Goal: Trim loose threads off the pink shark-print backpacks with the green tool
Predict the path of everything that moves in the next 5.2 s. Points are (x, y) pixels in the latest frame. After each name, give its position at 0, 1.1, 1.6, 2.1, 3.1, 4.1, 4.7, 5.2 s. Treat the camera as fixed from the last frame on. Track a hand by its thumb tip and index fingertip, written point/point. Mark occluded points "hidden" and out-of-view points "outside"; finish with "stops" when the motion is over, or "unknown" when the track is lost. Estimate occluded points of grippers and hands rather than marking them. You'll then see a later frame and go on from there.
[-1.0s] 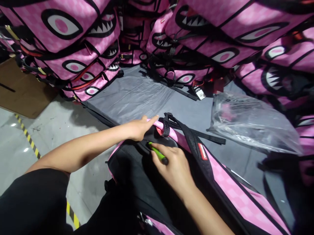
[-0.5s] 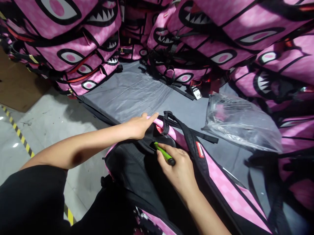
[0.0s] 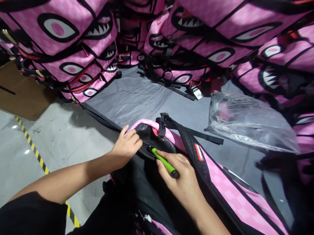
green thread-trimming tool: (164, 163) (296, 207) (270, 145) (257, 131) (268, 189) (181, 142) (162, 132) (263, 166)
pink shark-print backpack: (182, 186) (171, 188) (195, 184) (190, 148) (190, 185) (173, 177) (177, 174) (187, 185)
small black and pink tag: hidden hidden hidden hidden (217, 159) (162, 141) hidden hidden
left hand: (137, 144)/(140, 141) (151, 153)/(151, 153) (178, 155)/(182, 155) (179, 149)/(181, 147) (213, 164)/(201, 164) (156, 140)/(147, 126) (153, 139)/(144, 126) (153, 137)/(146, 124)
right hand: (159, 161)/(156, 153) (245, 179)/(247, 165) (270, 146)/(264, 142) (220, 122)/(224, 120) (241, 172)/(235, 174) (186, 146)/(177, 145) (166, 136)/(159, 132) (221, 162)/(210, 163)

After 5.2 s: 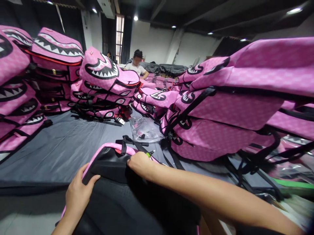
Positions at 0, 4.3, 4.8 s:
pink shark-print backpack: (130, 196) (164, 89) (164, 89)
pink shark-print backpack: (11, 59) (77, 171) (76, 176)
left hand: (96, 172)/(87, 164) (39, 193)/(51, 191) (85, 198)/(96, 180)

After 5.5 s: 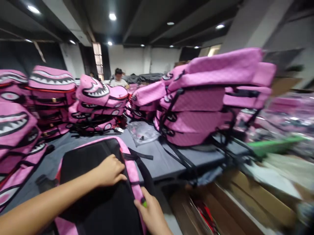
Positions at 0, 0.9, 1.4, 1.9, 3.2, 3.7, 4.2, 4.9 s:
green thread-trimming tool: (144, 203) (134, 169) (128, 168) (129, 168) hidden (124, 189) (121, 189) (128, 175)
pink shark-print backpack: (98, 189) (98, 186) (95, 181) (96, 180) hidden (105, 202) (124, 188) (120, 198)
left hand: (126, 175)/(119, 171) (117, 174)/(115, 170) stops
right hand: (135, 198)/(134, 192) (130, 167)/(130, 167) (120, 166)/(123, 169) (120, 167)/(124, 169) unknown

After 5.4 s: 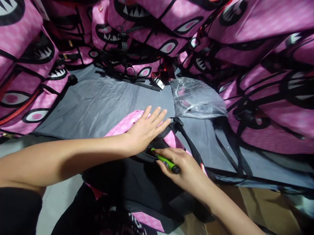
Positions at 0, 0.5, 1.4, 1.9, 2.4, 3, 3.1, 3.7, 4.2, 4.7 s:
green thread-trimming tool: (165, 161) (160, 157) hidden hidden hidden (135, 174) (137, 171) (125, 159) (122, 155) (123, 153)
pink shark-print backpack: (147, 173) (145, 170) hidden hidden (133, 158) (151, 185) (151, 184) (142, 179) (137, 173) (136, 171)

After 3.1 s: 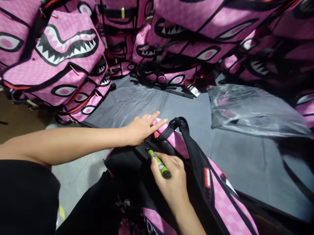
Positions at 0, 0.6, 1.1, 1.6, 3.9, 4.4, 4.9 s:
green thread-trimming tool: (158, 163) (148, 151) (147, 148) (148, 146) hidden hidden hidden
pink shark-print backpack: (172, 183) (163, 173) (159, 166) (158, 165) (168, 158) (159, 173) (146, 166)
small black and pink tag: hidden hidden hidden hidden hidden (214, 131) (200, 126)
left hand: (141, 136)/(165, 121) (137, 130)/(158, 115) (137, 127)/(157, 114) (137, 127)/(157, 114) (140, 128)/(158, 113) (137, 130)/(157, 114) (135, 127)/(157, 114)
right hand: (152, 158)/(152, 156) (143, 147)/(143, 143) (143, 147)/(141, 140) (142, 144)/(141, 139) (216, 128)/(216, 122) (231, 147)/(219, 139) unknown

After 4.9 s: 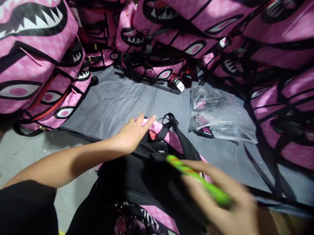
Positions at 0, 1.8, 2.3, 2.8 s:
pink shark-print backpack: (150, 180) hidden hidden (184, 212)
small black and pink tag: (205, 132) (205, 126) (215, 131) (165, 158)

